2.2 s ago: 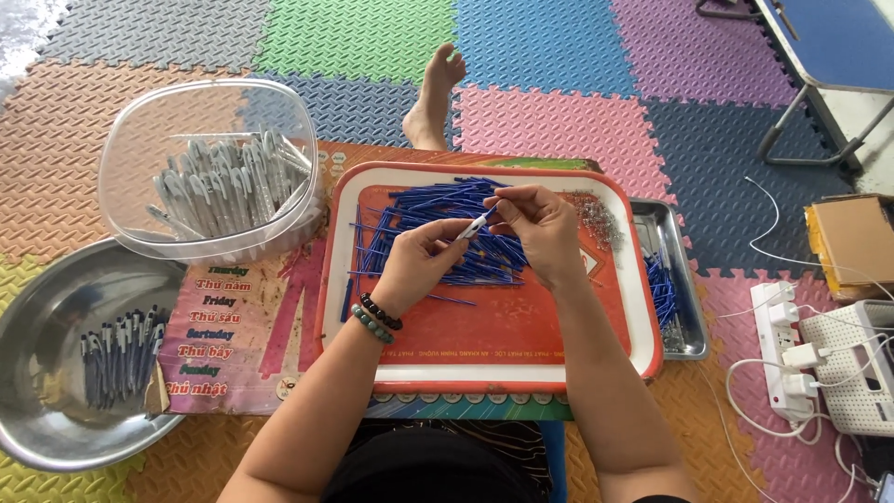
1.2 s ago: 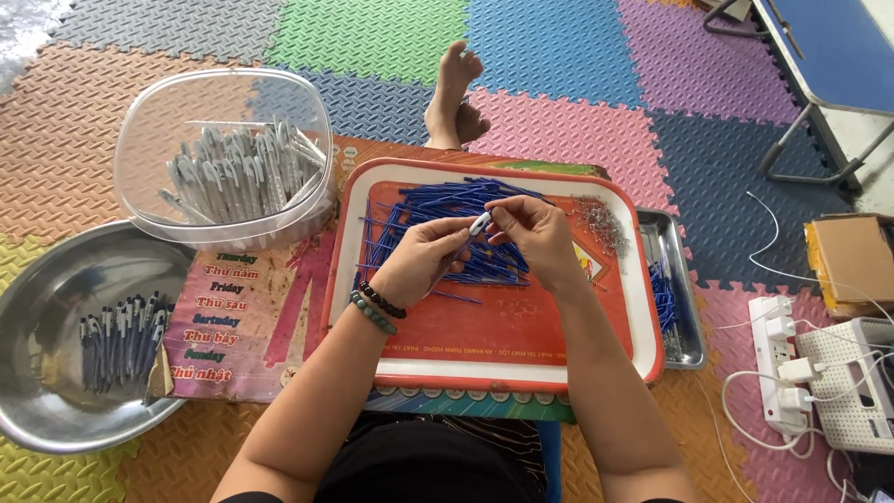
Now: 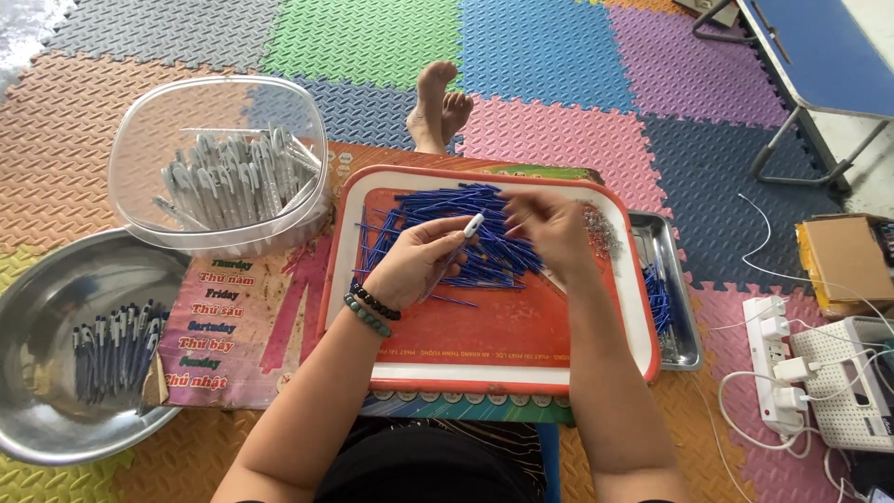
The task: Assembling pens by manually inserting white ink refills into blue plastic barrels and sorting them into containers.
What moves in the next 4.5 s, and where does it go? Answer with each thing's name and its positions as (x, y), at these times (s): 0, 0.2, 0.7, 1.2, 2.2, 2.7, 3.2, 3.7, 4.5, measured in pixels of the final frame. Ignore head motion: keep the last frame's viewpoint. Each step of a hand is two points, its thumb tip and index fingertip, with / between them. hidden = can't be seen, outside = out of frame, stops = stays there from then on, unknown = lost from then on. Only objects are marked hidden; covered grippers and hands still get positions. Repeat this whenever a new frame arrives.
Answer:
clear pen barrel with white clip: (455, 249) (451, 251) (303, 301) (287, 316) stops
clear pen barrel with white clip: hidden hidden hidden hidden (409, 197) (475, 259) (475, 260) (469, 256) (471, 268)
thin blue ink refill: hidden hidden hidden hidden hidden hidden hidden (534, 219) (535, 193)
left hand: (460, 236)/(470, 217) (456, 229)/(458, 203) (317, 291)/(313, 275) (266, 192)/(261, 184) (410, 160)/(412, 157) (480, 261)/(482, 226) (477, 262)/(483, 229) (471, 252)/(479, 216) (472, 261)/(487, 229)
right hand: (515, 198)/(507, 200) (565, 200)/(567, 197) (554, 213)/(556, 207) (572, 225)/(580, 224) (516, 204)/(519, 201) (501, 205)/(510, 202) (498, 213)/(503, 213) (536, 215)/(536, 211) (550, 182)/(579, 156)

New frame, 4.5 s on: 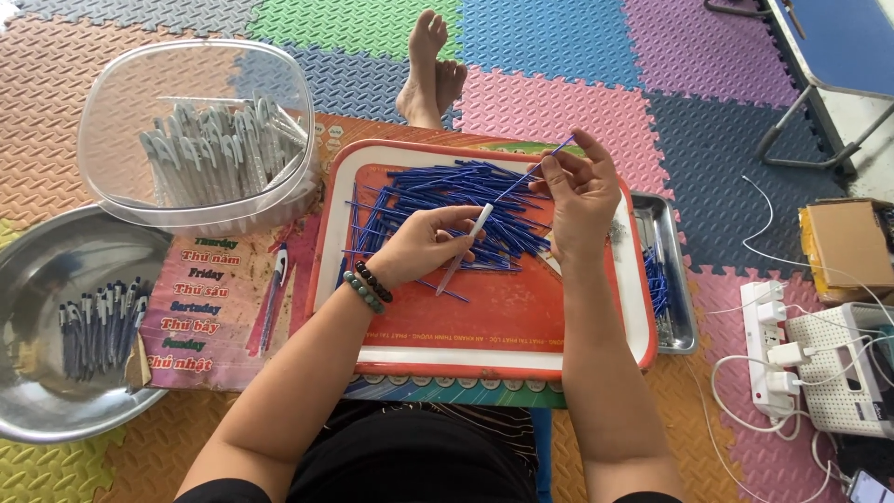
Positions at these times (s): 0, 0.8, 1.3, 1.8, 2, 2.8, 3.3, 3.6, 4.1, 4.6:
clear pen barrel with white clip: (465, 249) (461, 236) (456, 234) (461, 243) (461, 242) (460, 227) (461, 226) (460, 226) (456, 222) (453, 218)
left hand: (466, 242)/(482, 209) (463, 226)/(474, 191) (457, 224)/(467, 190) (462, 234)/(477, 203) (462, 233)/(477, 201) (460, 226)/(475, 201) (459, 226)/(474, 201) (460, 225)/(475, 201) (456, 221)/(472, 199) (451, 220)/(468, 199)
right hand: (549, 160)/(579, 132) (501, 174)/(498, 179) (503, 202)/(503, 197) (507, 173)/(516, 155) (505, 174)/(511, 157) (508, 177)/(508, 166) (510, 175)/(508, 168) (511, 175)/(511, 170) (506, 175)/(502, 174) (488, 188)/(491, 198)

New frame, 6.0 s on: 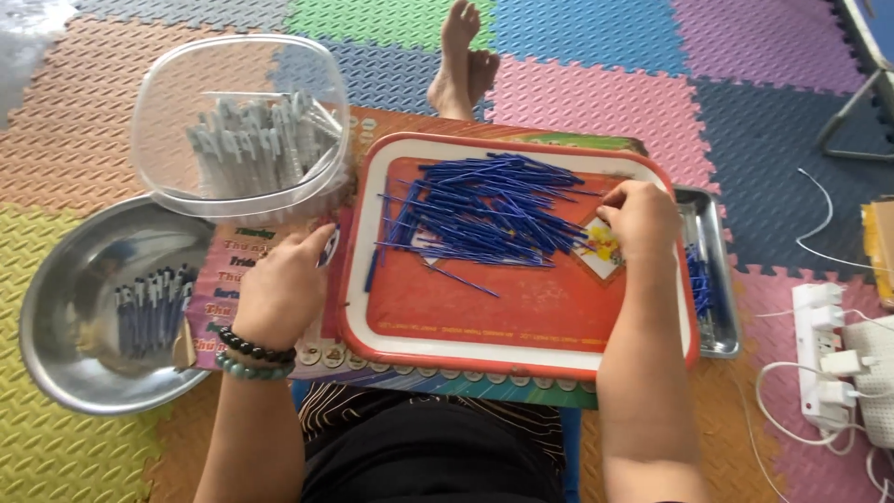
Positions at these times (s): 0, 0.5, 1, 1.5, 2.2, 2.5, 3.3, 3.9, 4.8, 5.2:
clear pen barrel with white clip: hidden hidden hidden (302, 48) (506, 209) (497, 209) (494, 211) (493, 213) (503, 237) (487, 210)
left hand: (323, 266)/(332, 229) (333, 255)/(324, 230) (291, 135)/(275, 124) (308, 76)/(306, 33) (514, 196)/(511, 187) (506, 200)/(505, 200) (502, 203)/(505, 198) (501, 208)/(501, 203) (503, 238)/(517, 198) (490, 207)/(497, 168)
right hand: (607, 214)/(608, 206) (599, 185)/(602, 184) (599, 187)/(604, 183) (615, 181)/(614, 175) (537, 192)/(544, 186) (514, 204)/(523, 198) (524, 206)/(523, 208) (509, 221)/(509, 208) (532, 183)/(539, 175) (529, 185)/(524, 175)

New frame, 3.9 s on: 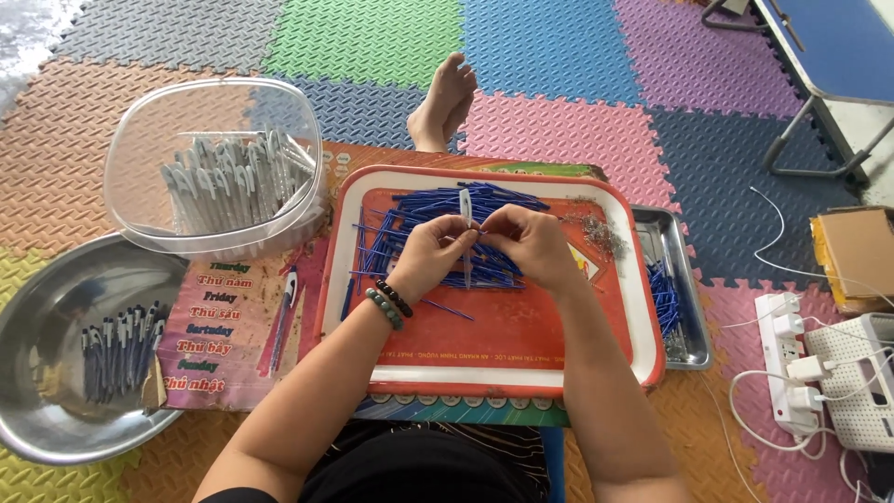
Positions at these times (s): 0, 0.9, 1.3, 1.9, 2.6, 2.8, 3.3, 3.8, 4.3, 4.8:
clear pen barrel with white clip: (467, 236) (477, 259) (461, 234) (460, 253) (466, 261) (466, 254) (450, 233) (459, 254) stops
thin blue ink refill: hidden hidden hidden (550, 190) (530, 196) (498, 213) hidden hidden hidden hidden
left hand: (474, 232)/(474, 227) (477, 260)/(489, 222) (463, 231)/(468, 194) (465, 251)/(477, 219) (469, 259)/(485, 229) (469, 253)/(483, 221) (453, 228)/(459, 194) (464, 249)/(478, 218) stops
right hand: (482, 243)/(481, 231) (501, 207)/(508, 200) (499, 209)/(494, 200) (568, 174)/(594, 155) (546, 182)/(567, 163) (515, 196)/(519, 189) (510, 239)/(505, 227) (518, 196)/(526, 175) (514, 197)/(520, 178) (513, 197)/(519, 187)

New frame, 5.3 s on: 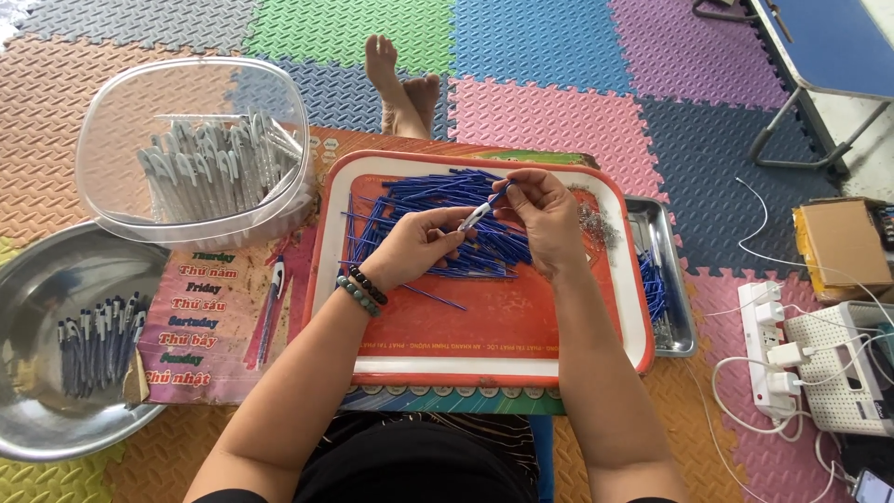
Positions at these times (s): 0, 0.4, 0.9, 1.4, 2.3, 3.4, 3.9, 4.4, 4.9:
clear pen barrel with white clip: (457, 235) (452, 229) (448, 227) (445, 228) (447, 230) (429, 226) (297, 255) (276, 295) (300, 304)
left hand: (458, 236)/(473, 208) (455, 231)/(467, 206) (453, 230)/(466, 208) (446, 230)/(463, 211) (447, 235)/(465, 215) (434, 223)/(427, 163) (310, 260)/(307, 224) (290, 294)/(278, 278) (233, 145)/(226, 136)
right hand: (509, 186)/(511, 177) (498, 190)/(501, 183) (487, 197)/(491, 203) (489, 205)/(497, 217) (483, 210)/(485, 211) (559, 208)/(561, 206) (559, 213)/(560, 208) (554, 203)/(559, 205) (537, 204)/(537, 200)

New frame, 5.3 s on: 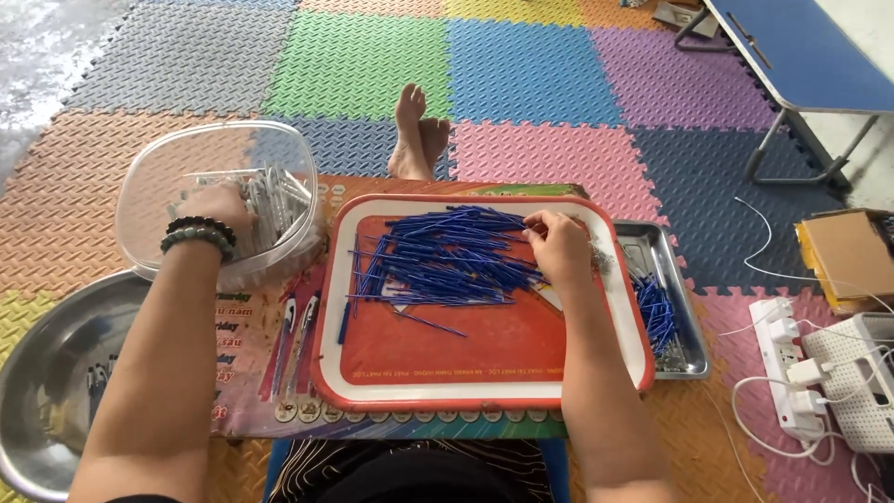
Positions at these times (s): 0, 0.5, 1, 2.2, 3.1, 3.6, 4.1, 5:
clear pen barrel with white clip: hidden (299, 146) (459, 260) (439, 252) (423, 258) (439, 275) (435, 274) (437, 257)
left hand: (252, 211)/(239, 207) (316, 143)/(304, 88) (465, 251)/(475, 232) (446, 238)/(454, 224) (422, 225)/(419, 200) (450, 248)/(448, 221) (444, 248)/(444, 224) (446, 245)/(455, 226)
right hand: (524, 236)/(525, 230) (523, 230)/(522, 218) (491, 215)/(496, 210) (494, 215)/(495, 203) (459, 256)/(460, 254) (498, 239)/(488, 225) (490, 255)/(487, 243) (503, 222)/(504, 208)

